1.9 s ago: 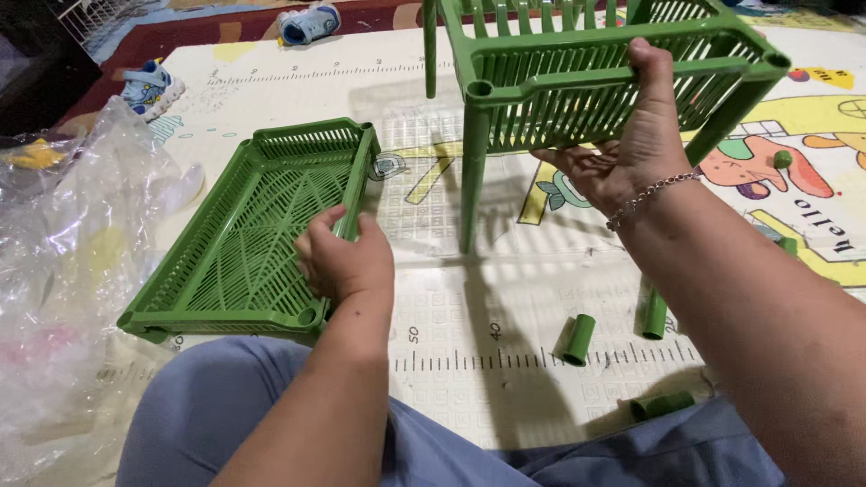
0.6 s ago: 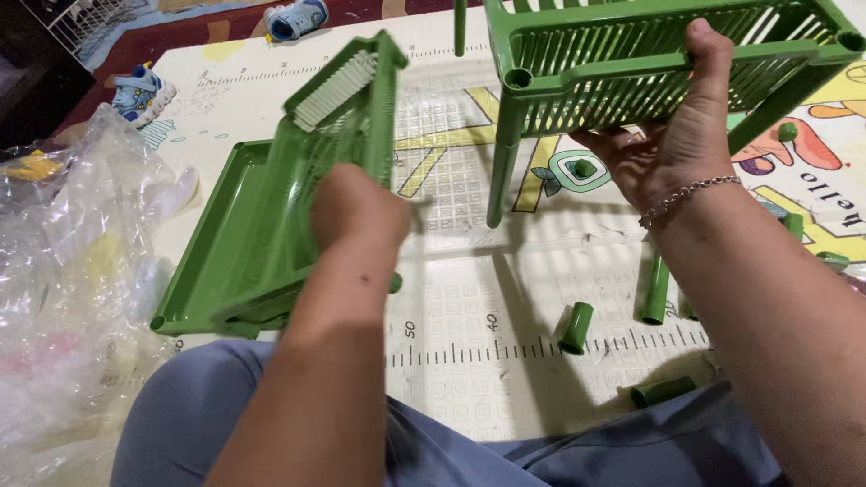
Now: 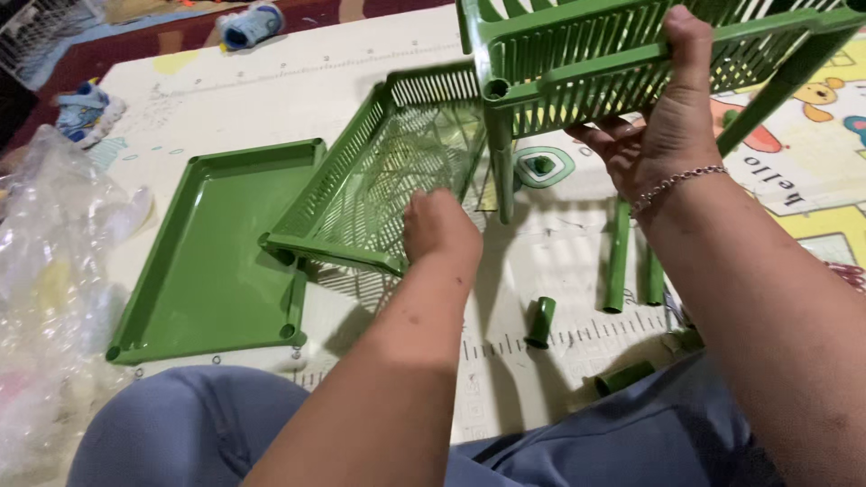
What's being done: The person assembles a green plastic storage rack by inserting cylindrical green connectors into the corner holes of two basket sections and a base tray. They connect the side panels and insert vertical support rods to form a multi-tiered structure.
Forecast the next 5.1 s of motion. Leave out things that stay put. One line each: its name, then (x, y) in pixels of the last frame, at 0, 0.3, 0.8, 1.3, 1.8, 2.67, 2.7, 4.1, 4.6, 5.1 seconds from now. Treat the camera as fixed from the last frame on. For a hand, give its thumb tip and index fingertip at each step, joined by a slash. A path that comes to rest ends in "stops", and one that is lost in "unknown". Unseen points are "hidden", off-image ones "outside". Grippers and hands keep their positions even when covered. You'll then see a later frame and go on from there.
green dish rack tier with legs: (636, 41) (636, 37) (615, 22) (484, 37) (485, 62) (518, 55) (513, 60) (534, 55) (525, 84) (504, 87)
green perforated shallow basket: (392, 176) (421, 187) (440, 202) (417, 226) (443, 241) (484, 280) stops
green solid base tray: (223, 254) (223, 254) (223, 254) (223, 254) (261, 276) (211, 267) stops
left hand: (449, 219)/(448, 208) (513, 255)/(510, 233) (312, 274)/(319, 295) (337, 249)/(307, 237) (387, 273)/(391, 264) (427, 232)/(418, 215) (425, 232)/(415, 213) (420, 208)/(425, 220) (415, 229)/(417, 238) (418, 283)/(434, 280)
right hand: (674, 16)/(623, 32) outside/(637, 24) outside/(651, 21) (517, 3)/(477, 22) (504, 35)/(474, 48) (546, 14)/(503, 32) (539, 22)/(499, 38) (636, 238)/(643, 224) (611, 286)/(619, 281) (610, 300)/(611, 292)

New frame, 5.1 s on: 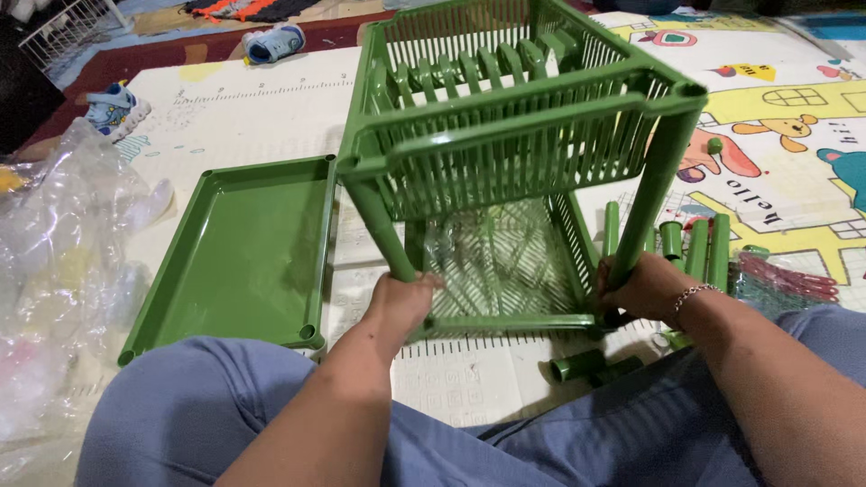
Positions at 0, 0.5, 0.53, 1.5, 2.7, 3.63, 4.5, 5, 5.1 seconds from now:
green dish rack tier with legs: (507, 106) (469, 84) (468, 83) (500, 76) (489, 92) (502, 95) (498, 107) (498, 116) (500, 110)
left hand: (424, 279)/(439, 278) (407, 242)/(408, 225) (406, 241)/(410, 224) (420, 225)/(411, 230) (405, 273)/(392, 263) (406, 276)/(396, 264) (397, 224)/(401, 251) (399, 234)/(403, 261) (399, 232)/(403, 259)
right hand: (601, 301)/(602, 294) (566, 248)/(564, 244) (564, 246)/(562, 241) (573, 258)/(568, 250) (574, 270)/(572, 259) (579, 269)/(577, 258) (566, 202)/(571, 223) (574, 208)/(573, 224) (572, 207)/(571, 224)

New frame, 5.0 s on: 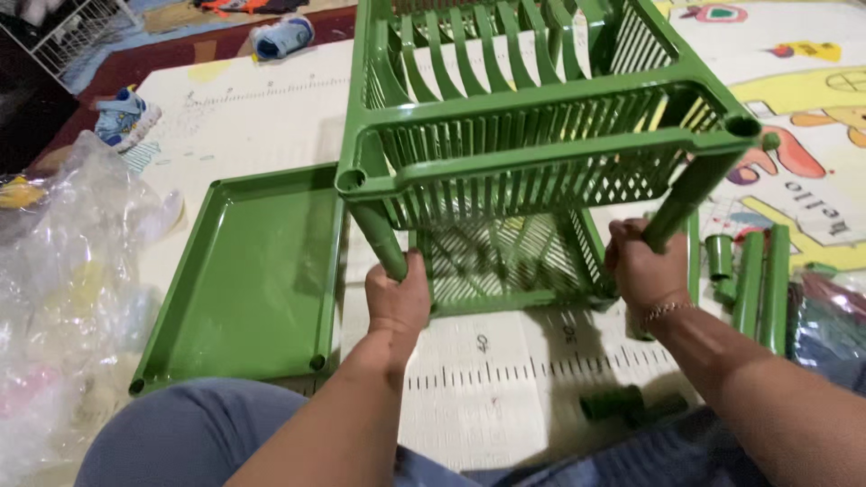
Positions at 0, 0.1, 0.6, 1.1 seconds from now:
green dish rack tier with legs: (528, 115) (530, 107) (529, 103) (524, 97)
left hand: (415, 247)/(420, 277) (415, 245)/(419, 274) (420, 247)/(423, 271) (427, 278)/(415, 289)
right hand: (615, 219)/(613, 238) (613, 218)/(610, 238) (610, 219)/(604, 235) (588, 260)/(583, 237)

